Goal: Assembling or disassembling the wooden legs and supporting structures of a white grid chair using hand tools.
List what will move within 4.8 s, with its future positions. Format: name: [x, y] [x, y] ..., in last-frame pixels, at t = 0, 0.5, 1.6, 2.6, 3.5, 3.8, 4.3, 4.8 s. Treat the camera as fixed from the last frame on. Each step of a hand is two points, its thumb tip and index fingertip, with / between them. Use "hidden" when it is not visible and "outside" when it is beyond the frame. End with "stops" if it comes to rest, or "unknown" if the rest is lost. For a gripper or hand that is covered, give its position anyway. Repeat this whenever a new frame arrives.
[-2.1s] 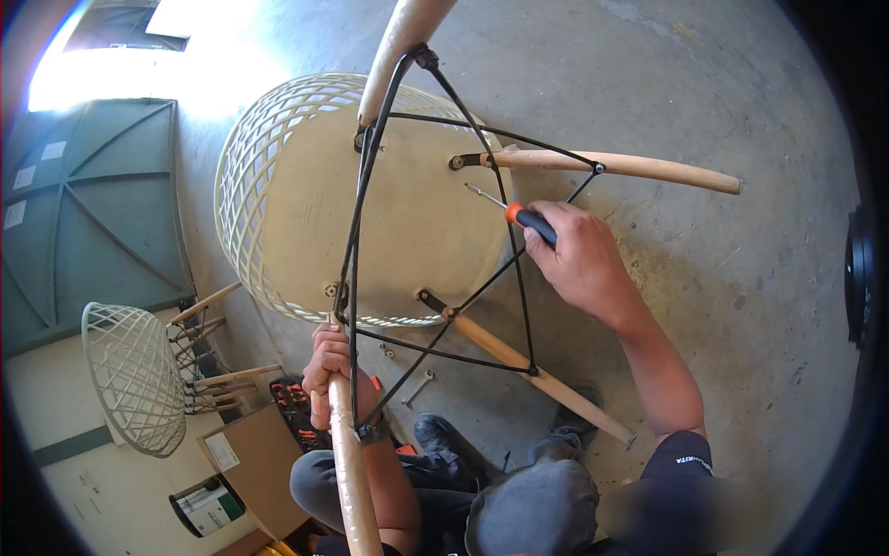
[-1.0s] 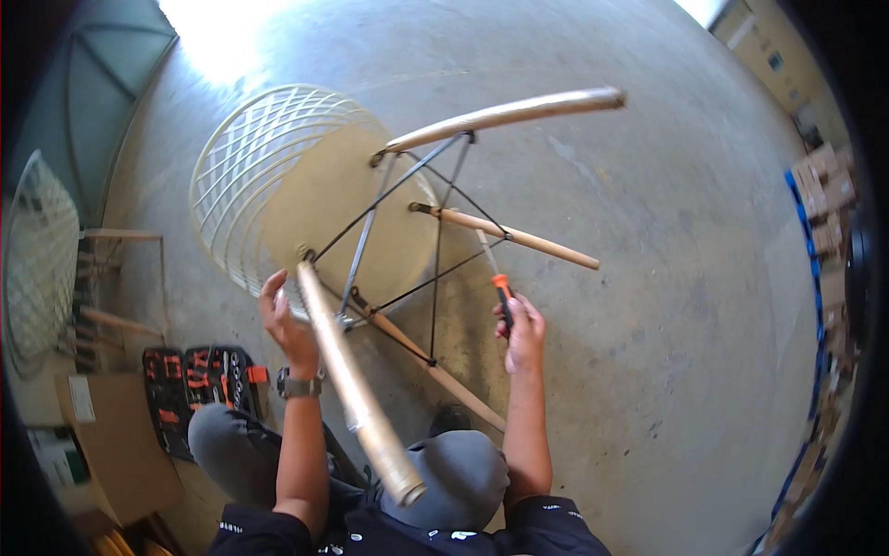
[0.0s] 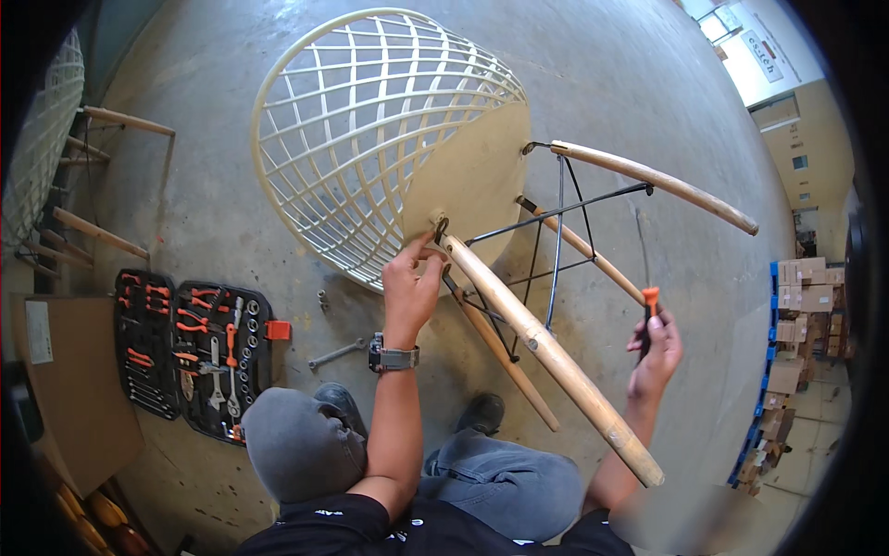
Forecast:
white grid chair with wooden legs: [451, 181] [467, 199] [492, 171] [465, 178] [467, 175] [465, 176] [433, 177] [445, 194]
orange and black screwdriver: [650, 297] [627, 139] [574, 221] [588, 176] [591, 170] [587, 169] [586, 172] [593, 173]
small metal socket bit: [639, 222] [573, 99] [537, 171] [541, 148] stops
left hand: [436, 258]/[429, 234] [514, 127]/[492, 80] [507, 131]/[491, 96] [495, 111]/[471, 73] [506, 109]/[485, 85] [506, 109]/[487, 71] [508, 73]/[470, 38] [517, 82]/[477, 68]
right hand: [655, 319]/[650, 303] [646, 161]/[644, 151] [581, 234]/[578, 232] [608, 177]/[599, 193] [599, 182]/[608, 183] [616, 167]/[604, 169] [603, 169]/[605, 196] [600, 177]/[613, 199]

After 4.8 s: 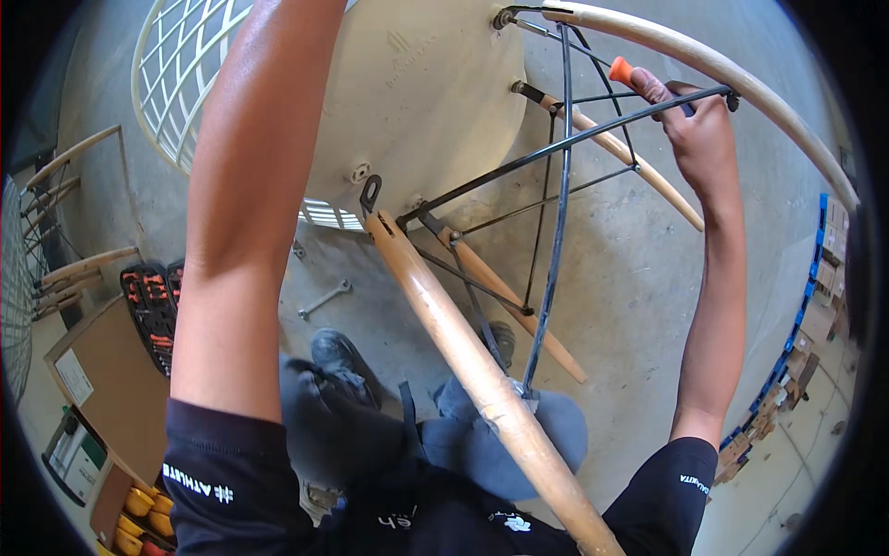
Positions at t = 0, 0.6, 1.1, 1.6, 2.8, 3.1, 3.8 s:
white grid chair with wooden legs: [389, 111] [435, 97] [383, 134] [500, 111] [500, 140] stops
orange and black screwdriver: [621, 69] [602, 172] [617, 210] [613, 222] [602, 225] stops
small metal socket bit: [529, 26] hidden hidden [552, 146] [548, 149] [550, 138] [554, 146]
left hand: outside outside [538, 28]/outside [536, 23]/outside [535, 24]/outside [538, 27]/outside [547, 27]/outside
right hand: [634, 79]/[655, 114] [620, 174]/[606, 203] [631, 211]/[609, 236] [620, 222]/[614, 260] [603, 230]/[589, 231] [625, 216]/[590, 220] [617, 223]/[583, 230]

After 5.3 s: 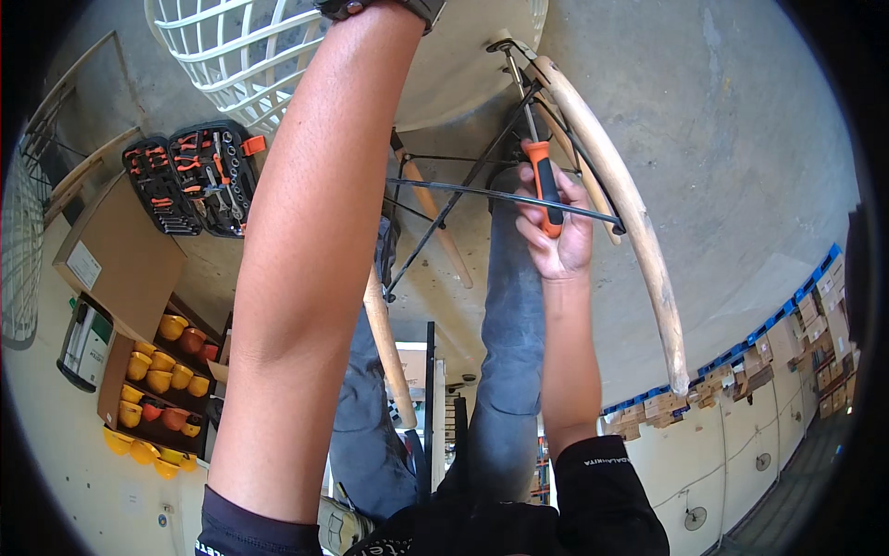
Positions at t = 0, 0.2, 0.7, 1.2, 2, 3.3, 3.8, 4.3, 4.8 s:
white grid chair with wooden legs: [438, 76] [441, 74] [443, 76] [445, 72] [355, 78] [425, 62] [426, 58] [407, 55] [407, 55]
orange and black screwdriver: [538, 153] [542, 154] [542, 154] [539, 156] [556, 153] [546, 151] [545, 149] [546, 155] [542, 147]
left hand: outside outside outside outside outside outside outside [541, 153]/[525, 155] [560, 156]/[541, 169]
right hand: [568, 167]/[530, 145] [551, 163]/[514, 162] [564, 158]/[522, 149] [568, 161]/[530, 153] [554, 161]/[544, 155] [539, 173]/[537, 158] [544, 160]/[537, 166] [577, 183]/[560, 165] [574, 174]/[559, 173]

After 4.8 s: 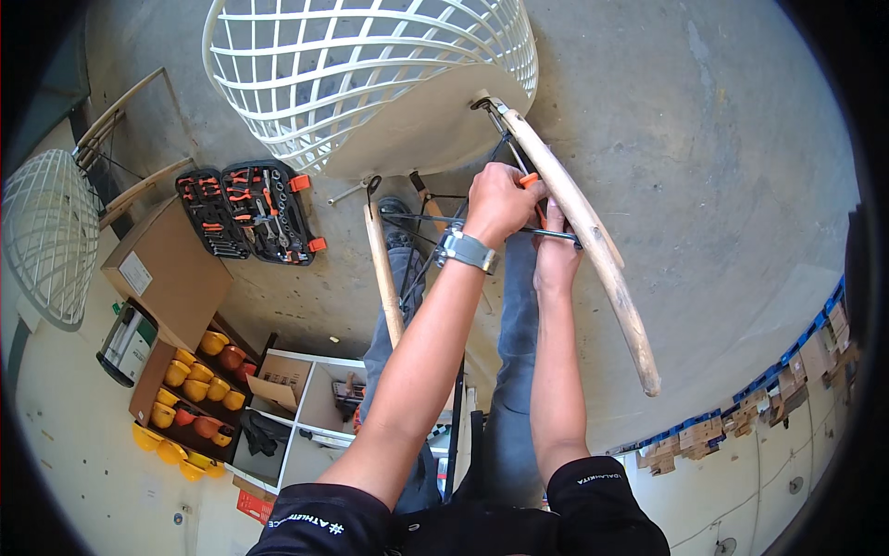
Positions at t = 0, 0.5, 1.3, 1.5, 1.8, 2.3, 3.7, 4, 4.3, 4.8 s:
left hand: [543, 187]/[529, 200] [540, 187]/[525, 203] [542, 187]/[540, 193] [540, 193]/[529, 197] [545, 189]/[539, 197] [547, 194]/[537, 201] [551, 186]/[538, 196] [554, 188]/[538, 195] [555, 173]/[550, 184] [542, 184]/[535, 187]
right hand: [557, 201]/[548, 201] [552, 215]/[549, 206] [547, 217]/[538, 222] [557, 214]/[547, 211] [553, 219]/[538, 225] [547, 220]/[540, 220] [560, 211]/[553, 204] [556, 211]/[557, 200] [548, 214]/[547, 216] [552, 204]/[553, 208]

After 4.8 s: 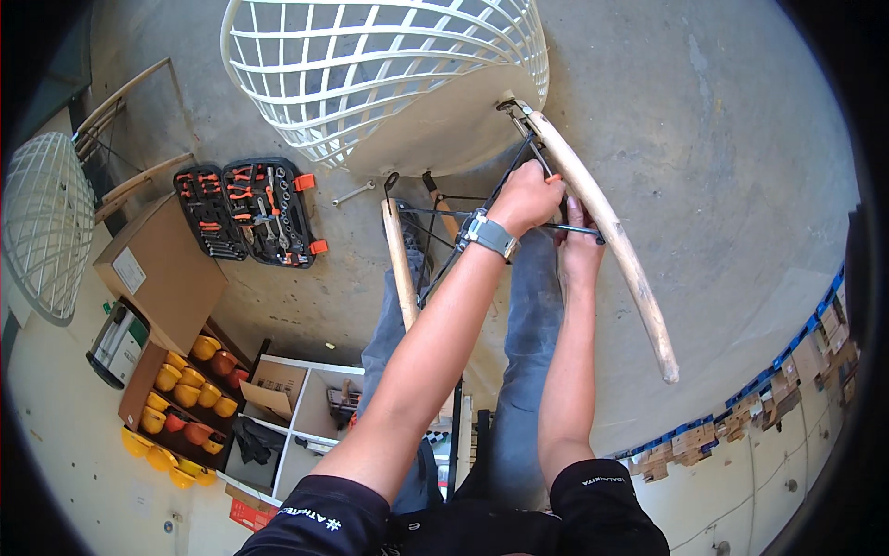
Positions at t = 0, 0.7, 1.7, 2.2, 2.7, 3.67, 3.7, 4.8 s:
white grid chair with wooden legs: [431, 111] [431, 111] [431, 111] [431, 111] [431, 111] [431, 111] [431, 111] [436, 79]
orange and black screwdriver: [553, 179] [549, 173] [556, 157] [550, 172] [536, 201] [584, 245] [582, 246] [562, 186]
left hand: [557, 183]/[549, 187] [491, 105]/[498, 102] [491, 84]/[489, 77] [481, 105]/[475, 98] [459, 130]/[463, 127] [338, 155]/[334, 148] [339, 152]/[336, 145] [340, 116]/[264, 94]
right hand: [564, 203]/[565, 208] [565, 188]/[557, 193] [577, 166]/[567, 170] [567, 185]/[559, 188] [550, 216]/[546, 211] [594, 257]/[591, 262] [592, 259]/[589, 264] [562, 197]/[571, 193]

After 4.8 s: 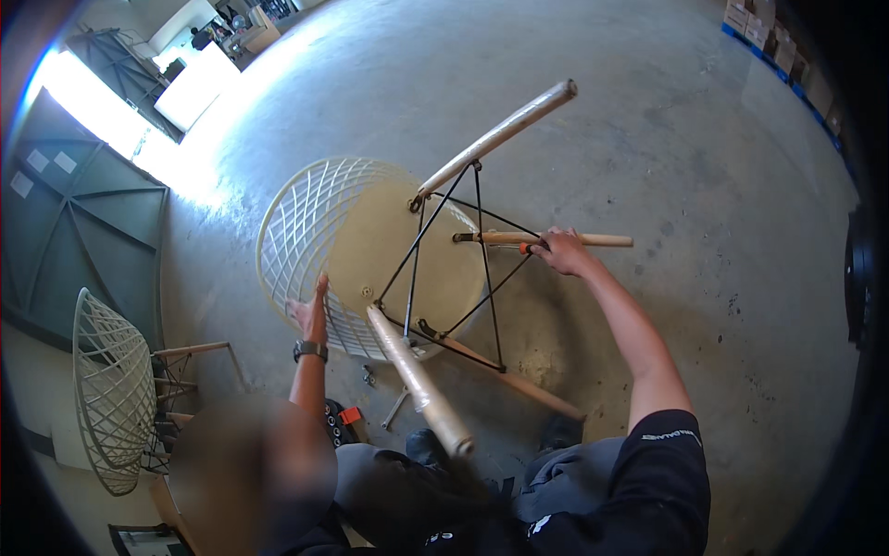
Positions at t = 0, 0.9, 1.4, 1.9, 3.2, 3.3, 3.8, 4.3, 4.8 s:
orange and black screwdriver: [526, 249] [500, 258] [503, 259] [522, 261] hidden hidden [579, 310] [564, 328] [571, 327]
left hand: [323, 280]/[283, 305] [425, 206]/[401, 160] [427, 204]/[403, 160] [427, 231]/[429, 217] [488, 308]/[488, 291] [491, 315]/[491, 298] [447, 304]/[460, 280] [363, 253]/[365, 239] [377, 247]/[377, 233]
right hand: [532, 251]/[542, 250] [505, 263]/[511, 265] [509, 261]/[513, 267] [533, 262]/[524, 269] [535, 278]/[519, 277] [537, 280]/[518, 272] [589, 300]/[601, 297] [554, 326]/[569, 324] [561, 325]/[575, 325]

